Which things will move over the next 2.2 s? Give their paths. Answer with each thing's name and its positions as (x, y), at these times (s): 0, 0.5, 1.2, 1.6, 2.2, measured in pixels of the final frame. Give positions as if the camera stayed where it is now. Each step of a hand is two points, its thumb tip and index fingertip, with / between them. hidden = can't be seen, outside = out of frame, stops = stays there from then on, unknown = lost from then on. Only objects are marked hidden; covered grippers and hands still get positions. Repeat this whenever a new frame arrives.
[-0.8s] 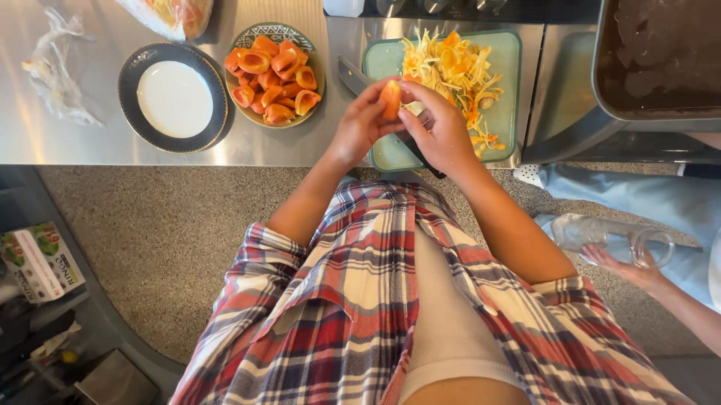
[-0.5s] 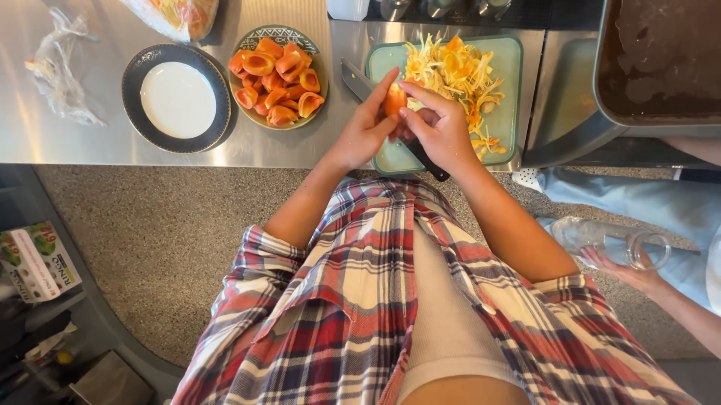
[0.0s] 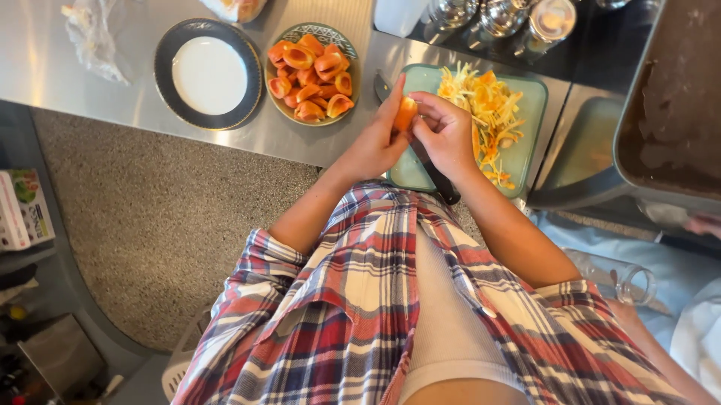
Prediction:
left hand: (404, 132)/(400, 72) (405, 128)/(393, 91) (402, 118)/(399, 88) (403, 126)/(404, 79) (398, 129)/(404, 85)
right hand: (416, 119)/(412, 96) (409, 120)/(402, 96) (403, 122)/(397, 98) (403, 133)/(396, 104) (405, 123)/(397, 98)

